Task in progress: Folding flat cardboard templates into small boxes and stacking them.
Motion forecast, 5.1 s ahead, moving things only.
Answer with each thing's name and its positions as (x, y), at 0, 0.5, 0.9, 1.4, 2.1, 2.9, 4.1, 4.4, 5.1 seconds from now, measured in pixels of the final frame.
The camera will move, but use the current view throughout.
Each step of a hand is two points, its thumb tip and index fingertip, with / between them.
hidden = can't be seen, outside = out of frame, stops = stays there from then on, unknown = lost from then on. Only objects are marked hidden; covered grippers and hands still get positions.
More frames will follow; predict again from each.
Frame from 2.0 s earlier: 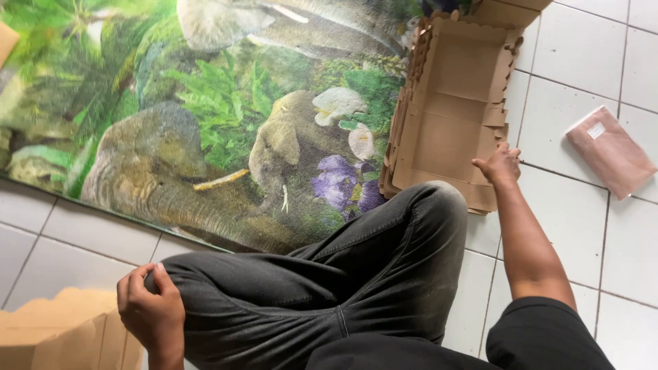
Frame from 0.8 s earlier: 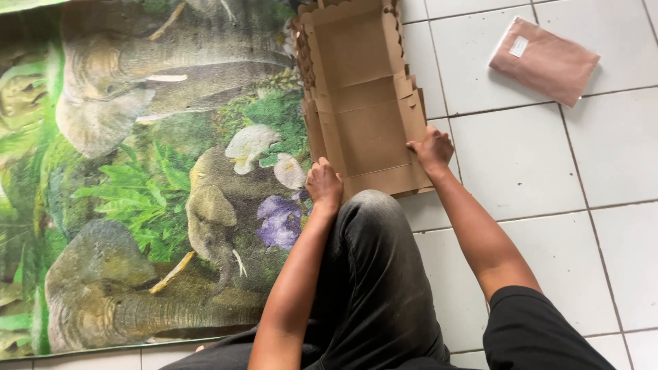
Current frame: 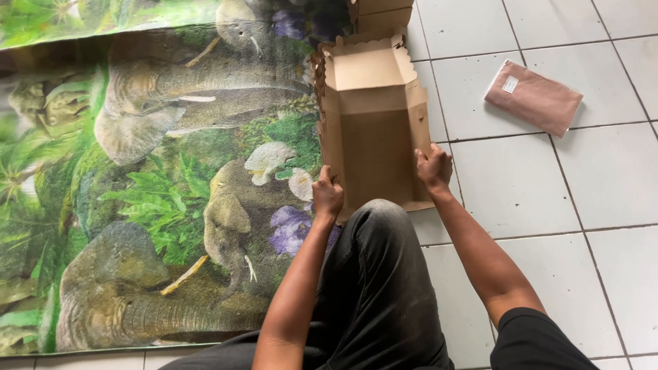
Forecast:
brown cardboard box template with scalloped lid: (373, 115) (211, 134) (187, 179) (215, 193) (211, 202) (211, 193) (207, 199) (210, 197) (207, 191)
left hand: (334, 177)/(336, 171) (169, 217)/(166, 213) (175, 262)/(176, 262) (216, 277)/(209, 273) (192, 286)/(192, 282) (287, 240)/(284, 237) (283, 250)/(263, 238) (274, 245)/(272, 239) (256, 217)/(255, 217)
right hand: (421, 150)/(425, 159) (270, 144)/(274, 143) (246, 194)/(246, 190) (259, 210)/(267, 201) (284, 209)/(290, 194) (273, 211)/(275, 206) (275, 217)/(279, 211) (275, 220)/(276, 213) (271, 217)/(270, 212)

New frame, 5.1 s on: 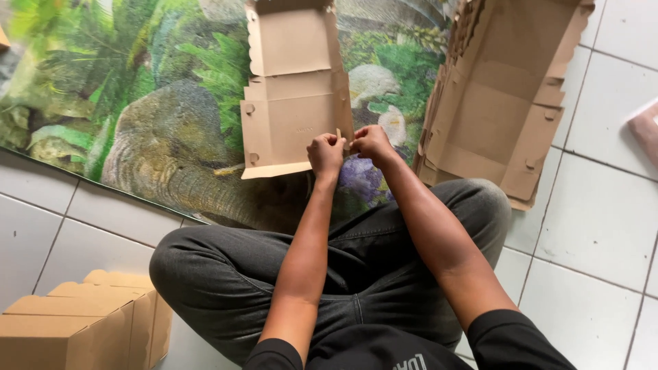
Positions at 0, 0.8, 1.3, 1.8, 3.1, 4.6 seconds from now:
left hand: (343, 139)/(340, 139) (344, 142)/(344, 141) (345, 145)/(341, 141) (343, 150)/(342, 141) (350, 145)/(349, 134) (346, 154)/(349, 150)

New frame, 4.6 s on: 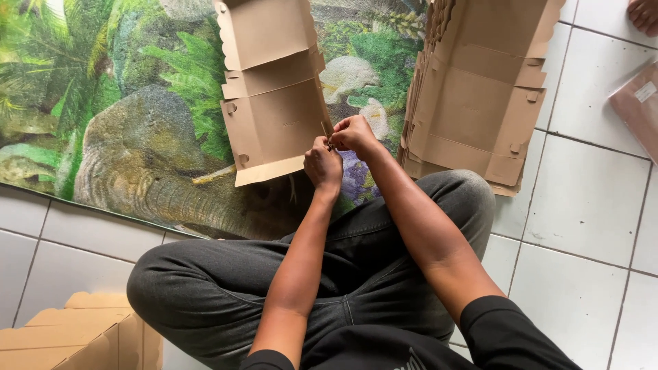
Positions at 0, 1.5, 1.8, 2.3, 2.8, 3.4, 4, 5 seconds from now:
left hand: (328, 150)/(331, 146) (329, 145)/(328, 143) (329, 143)/(327, 136) (331, 143)/(330, 134) (330, 141)/(332, 133) (328, 141)/(334, 133) stops
right hand: (329, 140)/(331, 134) (329, 138)/(331, 133) (326, 132)/(329, 131) (329, 138)/(329, 122) (334, 143)/(337, 147) (340, 142)/(340, 133) (343, 122)/(337, 114) (332, 134)/(338, 136)

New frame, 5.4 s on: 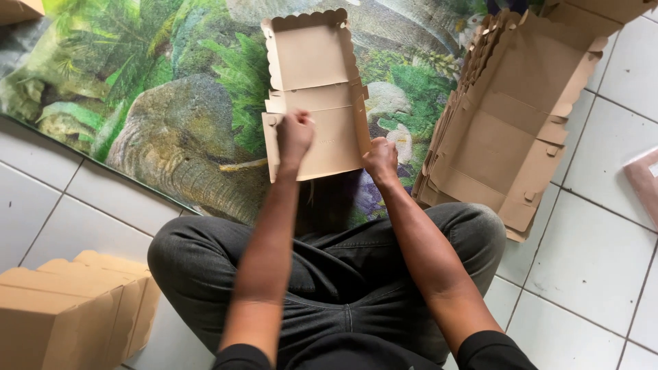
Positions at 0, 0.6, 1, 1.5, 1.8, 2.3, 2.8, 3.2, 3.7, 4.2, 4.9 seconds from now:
left hand: (305, 121)/(310, 115) (276, 167)/(264, 168) (277, 175)/(268, 170) (282, 168)/(283, 165) (294, 166)/(292, 154) (300, 167)/(294, 156) (300, 170)/(292, 157) (298, 175)/(287, 162) (299, 175)/(289, 161) (295, 177)/(290, 167) (284, 164)/(286, 165)
right hand: (374, 155)/(367, 153) (350, 143)/(371, 124) (289, 194)/(288, 190) (299, 158)/(306, 156) (301, 150)/(305, 154) (294, 153)/(302, 158) (295, 159)/(300, 162) (297, 163)/(296, 166) (293, 167)/(296, 165) (296, 170)/(294, 167) (291, 175)/(289, 166)

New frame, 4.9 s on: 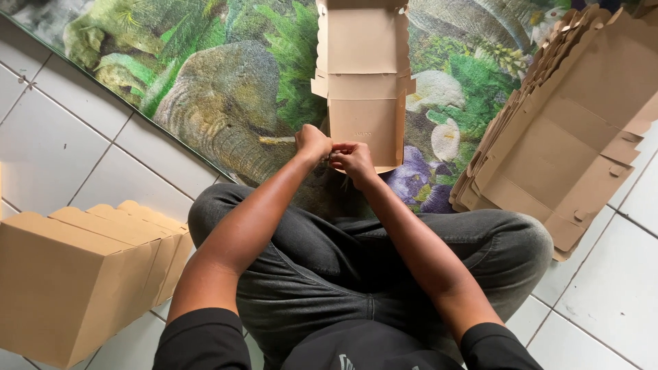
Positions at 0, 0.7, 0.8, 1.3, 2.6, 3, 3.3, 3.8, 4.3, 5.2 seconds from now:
brown cardboard box template with scalloped lid: (363, 87) (363, 90) (364, 89) (362, 88) (365, 103) (361, 102) (359, 100) (342, 109) (342, 124) (357, 130)
left hand: (324, 143)/(326, 144) (336, 152)/(328, 146) (335, 151)/(327, 146) (327, 160)/(322, 157) (337, 109)/(329, 94) (327, 109)/(329, 78) (329, 104)/(324, 84) (400, 83)/(378, 84) (373, 116)/(376, 110) (381, 126)/(372, 133)
right hand: (329, 155)/(329, 146) (330, 158)/(331, 150) (334, 158)/(336, 151) (408, 130)/(419, 130) (395, 107)/(414, 85) (402, 109)/(410, 70) (398, 113)/(410, 69) (379, 125)/(388, 84) (386, 128)/(395, 123) (388, 108)/(387, 111)

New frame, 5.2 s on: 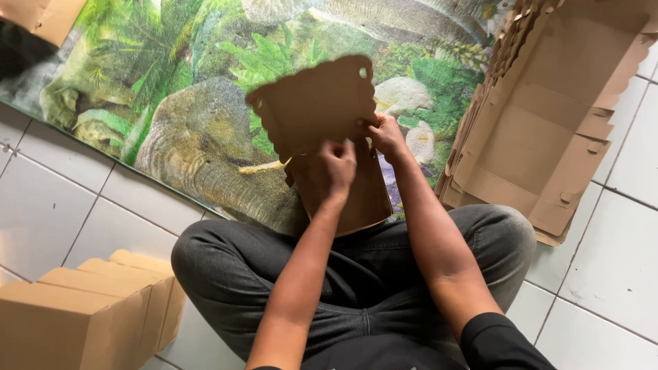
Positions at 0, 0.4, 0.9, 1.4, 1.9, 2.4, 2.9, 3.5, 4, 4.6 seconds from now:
brown cardboard box template with scalloped lid: (327, 149) (329, 155) (333, 157) (329, 141) (324, 137) (329, 140) (330, 142) (329, 139) stops
left hand: (348, 142)/(341, 150) (296, 139)/(291, 143) (352, 160)/(342, 132) (327, 135)/(333, 118) (373, 116)/(356, 125) (358, 147)/(360, 148) (361, 145)/(364, 144) (362, 145)/(362, 146) (360, 144)/(362, 145) (376, 145)/(367, 143)
right hand: (356, 122)/(355, 125) (353, 126)/(362, 127) (356, 133)/(367, 129) (365, 138)/(376, 132) (366, 145)/(373, 137) (368, 146)/(373, 141) (366, 146)/(378, 142) (365, 147)/(381, 143) (362, 145)/(382, 138) (372, 149)/(382, 138)

